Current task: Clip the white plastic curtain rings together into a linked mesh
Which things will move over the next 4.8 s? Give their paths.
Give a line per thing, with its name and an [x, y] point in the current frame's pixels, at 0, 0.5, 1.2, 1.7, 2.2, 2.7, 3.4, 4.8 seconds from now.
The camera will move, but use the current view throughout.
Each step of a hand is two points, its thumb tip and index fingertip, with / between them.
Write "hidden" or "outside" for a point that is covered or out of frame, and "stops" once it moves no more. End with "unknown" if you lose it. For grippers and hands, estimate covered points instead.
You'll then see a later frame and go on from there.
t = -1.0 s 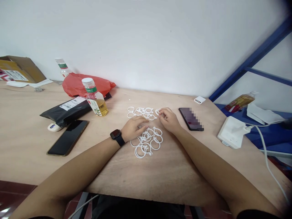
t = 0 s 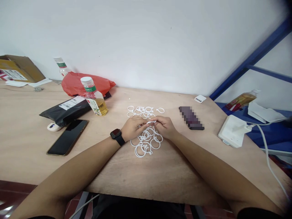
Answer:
white plastic curtain ring: [161, 110] [161, 110] [162, 110] [148, 120] [148, 121] [146, 125] hidden hidden
white plastic curtain ring: hidden hidden hidden hidden hidden hidden [137, 114] [146, 125]
left hand: [149, 125]/[149, 126] [148, 124]/[147, 126] [146, 123]/[149, 122] [146, 122]/[150, 118] [145, 122]/[149, 120] [142, 122]/[146, 125] [137, 114]/[139, 114] [147, 123]/[145, 123]
right hand: [155, 123]/[149, 123] [156, 119]/[150, 116] [163, 112]/[162, 113] [152, 120]/[150, 121] [152, 121]/[150, 122] [149, 124]/[148, 126] [158, 118]/[154, 114] [151, 125]/[149, 125]

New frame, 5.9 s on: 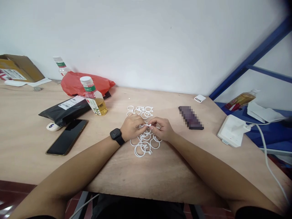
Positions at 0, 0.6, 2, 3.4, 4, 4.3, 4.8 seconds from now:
white plastic curtain ring: [147, 125] [148, 126] [151, 120] hidden hidden hidden hidden
left hand: [148, 126]/[145, 127] [151, 128]/[146, 128] [134, 114]/[134, 114] [145, 120]/[146, 117] [145, 120]/[144, 120] [146, 120]/[144, 120] [147, 122]/[147, 120]
right hand: [151, 126]/[149, 126] [154, 126]/[151, 126] [153, 116]/[150, 120] [151, 123]/[147, 124] [150, 122]/[147, 120] [152, 121]/[148, 119] [157, 122]/[151, 123]

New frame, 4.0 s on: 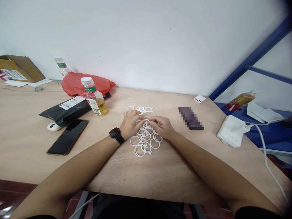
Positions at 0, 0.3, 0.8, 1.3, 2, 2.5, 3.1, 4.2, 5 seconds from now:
white plastic curtain ring: [146, 120] [147, 120] [148, 121] [147, 120] [151, 121] [156, 122] hidden hidden hidden
white plastic curtain ring: [131, 108] [131, 108] [131, 108] [131, 108] [131, 108] [131, 108] [132, 112] [148, 122] [155, 127]
left hand: [145, 120]/[144, 120] [145, 121]/[144, 120] [147, 122]/[147, 120] [146, 121]/[146, 120] [151, 130]/[152, 123] [142, 118]/[143, 110] [132, 115]/[134, 112] [148, 124]/[148, 124] [151, 127]/[150, 123]
right hand: [150, 122]/[147, 120] [152, 121]/[148, 119] [157, 122]/[151, 123] [152, 125]/[147, 121] [153, 122]/[149, 121] [160, 119]/[154, 120] [156, 121]/[151, 121] [151, 124]/[147, 121] [158, 122]/[152, 124]

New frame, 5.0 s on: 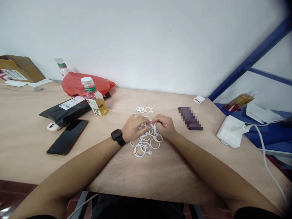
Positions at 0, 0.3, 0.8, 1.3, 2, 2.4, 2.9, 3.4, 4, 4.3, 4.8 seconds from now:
white plastic curtain ring: hidden hidden [136, 116] [136, 115] [142, 118] [149, 121] [151, 124] [151, 124] hidden hidden hidden
left hand: [150, 127]/[150, 123] [137, 114]/[137, 113] [141, 119]/[136, 118] [141, 119]/[137, 114] [140, 118]/[144, 117] [147, 123]/[149, 120] [150, 129]/[152, 127] [149, 128]/[149, 127] [137, 118]/[137, 115] [139, 120]/[137, 119] [140, 118]/[138, 113]
right hand: [157, 123]/[152, 125] [154, 123]/[149, 123] [152, 120]/[149, 119] [153, 120]/[150, 119] [147, 126]/[147, 122] [151, 122]/[149, 122] [153, 125]/[153, 128] [155, 124]/[153, 127] [152, 124]/[152, 126] [152, 121]/[151, 124] [152, 121]/[152, 124]

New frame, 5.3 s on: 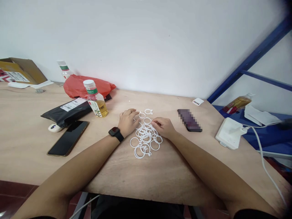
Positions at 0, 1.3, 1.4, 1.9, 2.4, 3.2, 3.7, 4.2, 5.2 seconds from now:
white plastic curtain ring: [136, 117] [135, 116] [138, 118] [146, 123] [148, 124] [149, 124] hidden hidden hidden
white plastic curtain ring: [148, 111] [148, 111] [148, 111] [148, 111] [148, 111] [148, 111] [148, 111] [148, 111] [150, 118]
left hand: [138, 119]/[139, 114] [138, 114]/[137, 116] [140, 115]/[139, 117] [147, 123]/[148, 122] [148, 124]/[148, 124] [150, 127]/[150, 123] [144, 123]/[147, 121] [145, 121]/[145, 121] [146, 123]/[142, 118]
right hand: [151, 122]/[151, 125] [151, 123]/[151, 125] [149, 126]/[148, 126] [148, 124]/[147, 125] [150, 125]/[148, 124] [154, 125]/[149, 126] [157, 115]/[154, 110] [153, 117]/[151, 117] [156, 118]/[155, 118]

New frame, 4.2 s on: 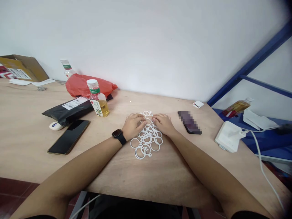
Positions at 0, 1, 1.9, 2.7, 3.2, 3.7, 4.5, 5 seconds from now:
white plastic curtain ring: [149, 113] [151, 119] [149, 123] [150, 127] hidden hidden hidden hidden
white plastic curtain ring: [143, 114] [143, 114] [143, 114] [143, 114] [142, 117] [139, 118] [149, 122] [156, 127]
left hand: [146, 122]/[146, 122] [147, 124]/[143, 119] [148, 124]/[150, 120] [150, 127]/[148, 127] [145, 120]/[144, 119] [145, 122]/[141, 122] [150, 128]/[150, 125] [151, 132]/[153, 130]
right hand: [154, 118]/[151, 118] [157, 119]/[155, 119] [150, 126]/[148, 126] [153, 126]/[150, 128] [158, 123]/[152, 122] [154, 120]/[151, 121] [151, 124]/[150, 120] [155, 127]/[153, 128]

